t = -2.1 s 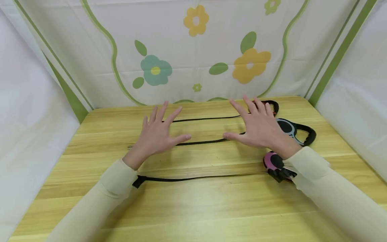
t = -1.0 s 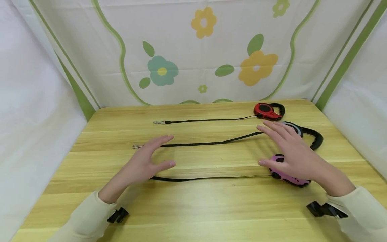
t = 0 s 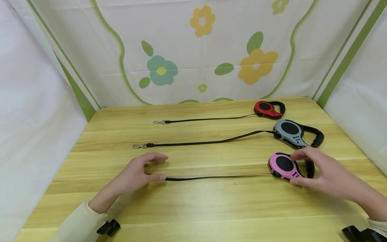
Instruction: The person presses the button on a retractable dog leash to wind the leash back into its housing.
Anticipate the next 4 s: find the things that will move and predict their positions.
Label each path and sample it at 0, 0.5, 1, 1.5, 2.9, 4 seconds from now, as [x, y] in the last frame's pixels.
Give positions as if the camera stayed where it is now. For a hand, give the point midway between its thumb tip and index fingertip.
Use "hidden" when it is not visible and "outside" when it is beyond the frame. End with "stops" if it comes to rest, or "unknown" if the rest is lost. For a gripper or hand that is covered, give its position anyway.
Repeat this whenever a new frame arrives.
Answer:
pink retractable dog leash: [289, 167] [289, 167] [289, 168] [289, 166] [283, 125] [277, 107]
left hand: [166, 168] [164, 176] [160, 178] [157, 173] [146, 128] [148, 110]
right hand: [293, 172] [301, 183] [299, 187] [302, 182] [290, 142] [282, 117]

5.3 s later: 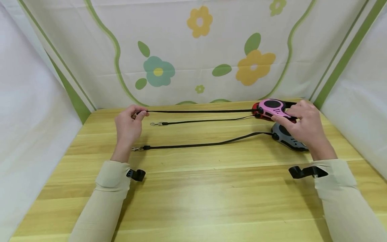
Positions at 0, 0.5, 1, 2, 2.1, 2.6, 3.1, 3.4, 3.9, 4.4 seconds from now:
pink retractable dog leash: [276, 109] [275, 108] [274, 108] [272, 108] [272, 107] [271, 107] [272, 107] [270, 108] [267, 109] [263, 110]
left hand: [145, 111] [149, 111] [150, 112] [155, 113] [155, 113] [154, 112] [152, 113] [154, 113] [157, 113] [160, 114]
right hand: [279, 117] [278, 118] [277, 118] [274, 118] [274, 119] [274, 118] [275, 117] [274, 117] [270, 119] [266, 121]

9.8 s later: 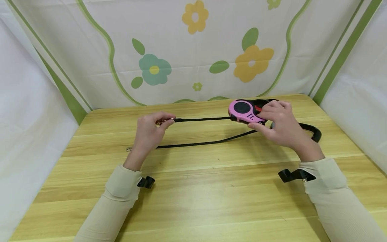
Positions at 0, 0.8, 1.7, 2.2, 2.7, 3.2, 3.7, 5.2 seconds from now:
pink retractable dog leash: [247, 112] [245, 113] [242, 115] [242, 115] [241, 115] [239, 116] [237, 117] [231, 120]
left hand: [174, 120] [177, 120] [178, 121] [179, 121] [180, 121] [181, 122] [183, 123] [189, 127]
right hand: [253, 124] [251, 125] [248, 126] [248, 127] [248, 129] [246, 130] [246, 130] [240, 134]

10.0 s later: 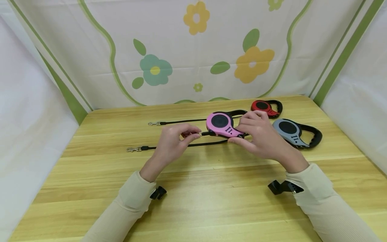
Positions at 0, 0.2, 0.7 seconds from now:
right hand: [234, 140] [235, 139] [241, 136]

